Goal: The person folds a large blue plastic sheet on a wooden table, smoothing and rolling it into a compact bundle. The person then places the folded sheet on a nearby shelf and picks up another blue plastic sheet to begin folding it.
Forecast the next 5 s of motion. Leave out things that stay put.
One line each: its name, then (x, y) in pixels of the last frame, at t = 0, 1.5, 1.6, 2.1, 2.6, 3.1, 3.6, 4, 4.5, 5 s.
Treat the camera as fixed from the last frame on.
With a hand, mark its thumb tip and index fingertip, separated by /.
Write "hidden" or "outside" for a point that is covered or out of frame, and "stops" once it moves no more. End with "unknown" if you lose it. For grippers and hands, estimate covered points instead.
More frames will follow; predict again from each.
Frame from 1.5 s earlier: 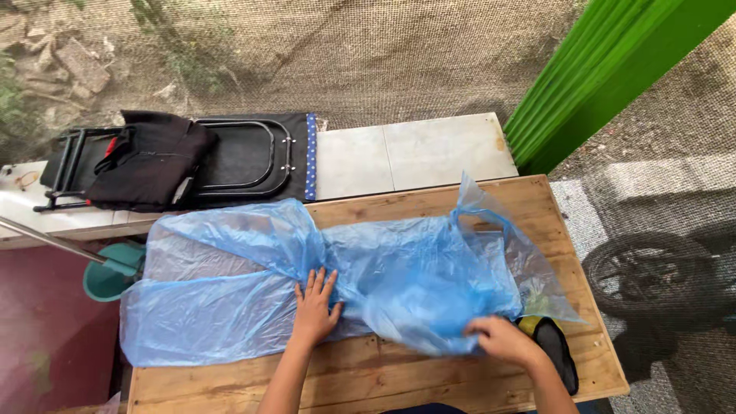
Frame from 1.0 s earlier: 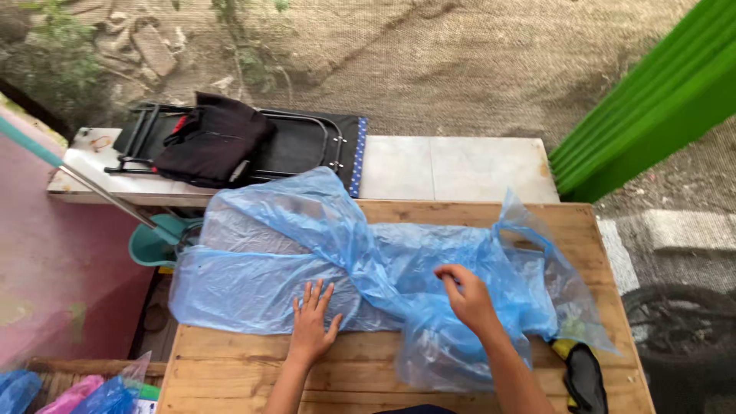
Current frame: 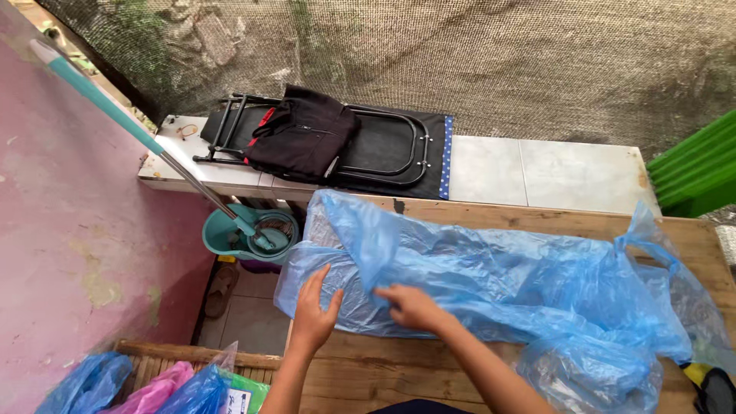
translucent blue plastic sheet (raincoat): (471, 282) (463, 279) (459, 279) (446, 267) (453, 273) (448, 269) (459, 280) (466, 278) (465, 274) (459, 268)
left hand: (341, 291)/(326, 266) (291, 200)/(298, 206) (291, 206)/(295, 212) (288, 226)/(274, 206) (303, 210)/(298, 215) (271, 197)/(267, 194) (331, 240)/(325, 219) (338, 248)/(330, 225) (363, 278)/(360, 253) (418, 291)/(418, 265)
right hand: (394, 310)/(375, 290) (372, 263)/(369, 256) (372, 264)/(369, 257) (378, 220)/(380, 213) (381, 224)/(385, 217) (375, 212)/(384, 198) (357, 248)/(363, 225) (408, 240)/(421, 218) (427, 274)/(435, 252) (416, 302)/(422, 278)

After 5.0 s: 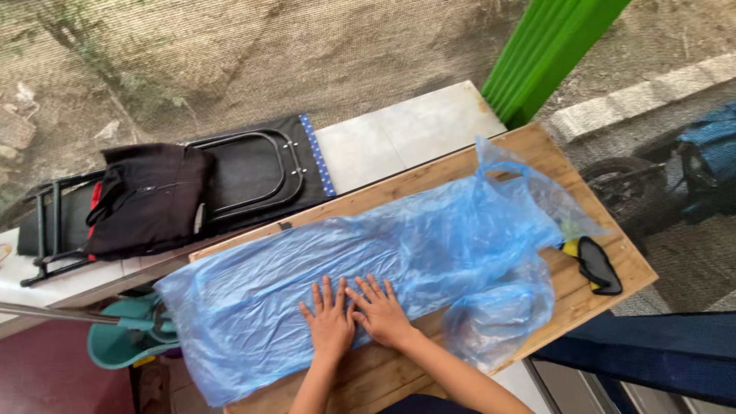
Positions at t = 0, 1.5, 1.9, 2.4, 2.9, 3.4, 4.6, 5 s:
left hand: (352, 303)/(341, 278) (347, 246)/(335, 228) (335, 247)/(321, 227) (343, 245)/(327, 226) (412, 251)/(399, 228) (423, 266)/(411, 239) (425, 280)/(415, 252) (472, 322)/(461, 292)
right hand: (354, 315)/(350, 289) (469, 180)/(473, 183) (430, 195)/(432, 176) (439, 208)/(444, 186) (448, 220)/(446, 198) (465, 226)/(465, 207) (526, 232)/(524, 222) (553, 307)/(548, 301)

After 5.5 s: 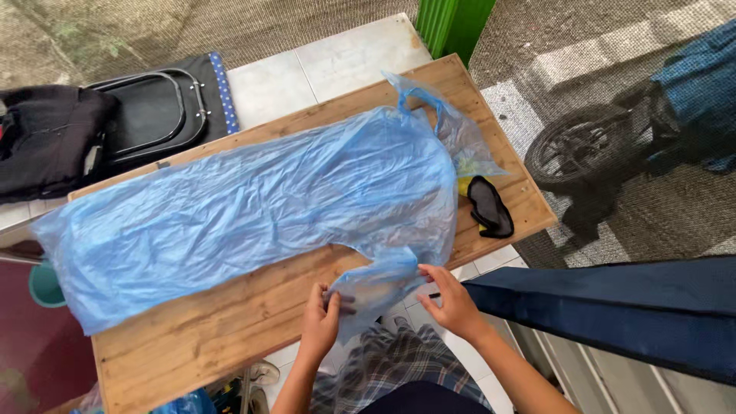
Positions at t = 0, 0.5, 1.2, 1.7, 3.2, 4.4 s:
translucent blue plastic sheet (raincoat): (265, 201) (261, 216) (268, 209) (272, 212) (281, 211) (282, 202)
left hand: (339, 294)/(338, 293) (377, 352)/(387, 329) (370, 248)/(352, 223) (345, 214)/(337, 216) (356, 222)/(349, 196) (357, 189)/(343, 165)
right hand: (417, 300)/(419, 267) (439, 320)/(424, 303) (441, 169)/(432, 156) (372, 108)/(364, 100) (358, 216)/(351, 195) (382, 145)/(383, 123)

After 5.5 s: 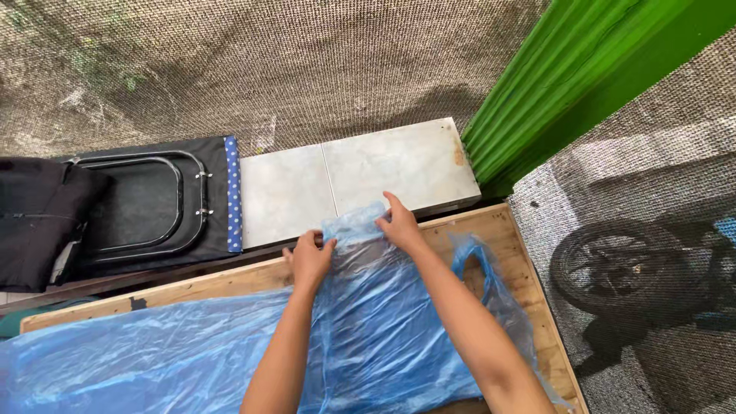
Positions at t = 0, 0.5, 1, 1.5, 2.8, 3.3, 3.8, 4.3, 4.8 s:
translucent blue plastic sheet (raincoat): (259, 351) (258, 363) (252, 365) (250, 363) (249, 363) (248, 371) (226, 380) (224, 375) (223, 373)
left hand: (331, 242)/(322, 238) (339, 300)/(337, 294) (348, 361)/(336, 336) (357, 341)/(349, 308) (388, 381)/(374, 334) (386, 376)/(373, 335) (354, 335)/(364, 309) (366, 356)/(352, 337) (372, 341)/(367, 313)
right hand: (376, 219)/(387, 191) (430, 274)/(427, 263) (460, 332)/(452, 316) (354, 347)/(354, 317) (457, 318)/(467, 299) (464, 328)/(463, 319) (390, 357)/(385, 349) (379, 336)/(380, 310) (374, 335)/(374, 305)

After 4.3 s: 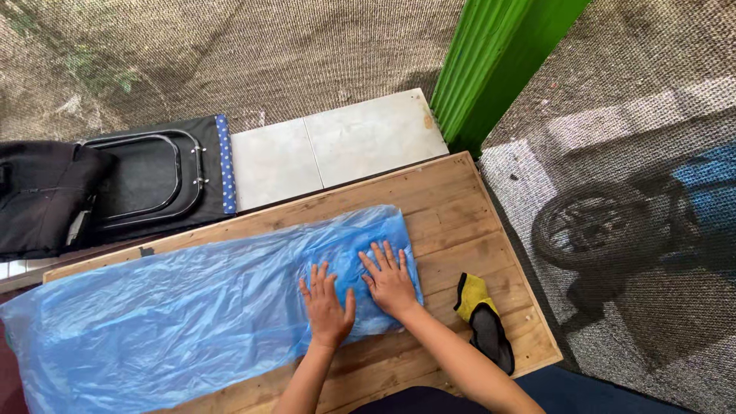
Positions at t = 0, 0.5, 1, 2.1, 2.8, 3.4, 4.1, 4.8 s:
translucent blue plastic sheet (raincoat): (224, 308) (223, 310) (223, 307) (223, 316) (220, 296) (218, 294) (222, 295) (229, 285)
left hand: (350, 289)/(336, 274) (356, 283)/(351, 259) (357, 284)/(348, 258) (364, 342)/(355, 298) (341, 278)/(339, 275) (344, 254)/(343, 238) (184, 373)/(160, 351) (88, 390)/(98, 374)
right hand: (363, 277)/(362, 254) (357, 277)/(356, 250) (358, 267)/(357, 239) (409, 321)/(394, 304) (409, 248)/(411, 246) (410, 245)/(412, 230) (279, 306)/(272, 290) (241, 299)/(233, 292)

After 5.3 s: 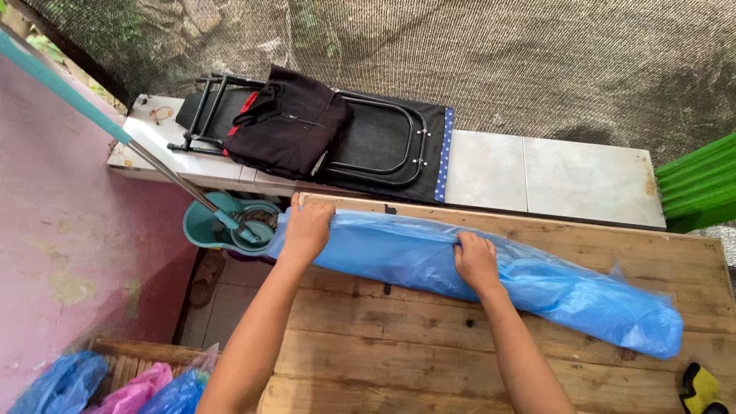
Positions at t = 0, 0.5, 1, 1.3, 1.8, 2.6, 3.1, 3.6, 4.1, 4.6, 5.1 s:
translucent blue plastic sheet (raincoat): (466, 265) (470, 267) (465, 293) stops
left hand: (322, 218)/(329, 215) (369, 246)/(368, 218) (357, 300)/(349, 272) (328, 298)/(332, 273) (315, 272)/(311, 268) (262, 251)/(263, 255) (265, 260)/(267, 257) (305, 282)/(293, 267) (296, 276)/(289, 270) (292, 288)/(282, 282) (295, 286)/(295, 281)
right hand: (456, 247)/(458, 239) (417, 252)/(428, 227) (414, 295)/(418, 273) (382, 292)/(387, 266) (349, 287)/(348, 271) (346, 264)/(347, 261) stops

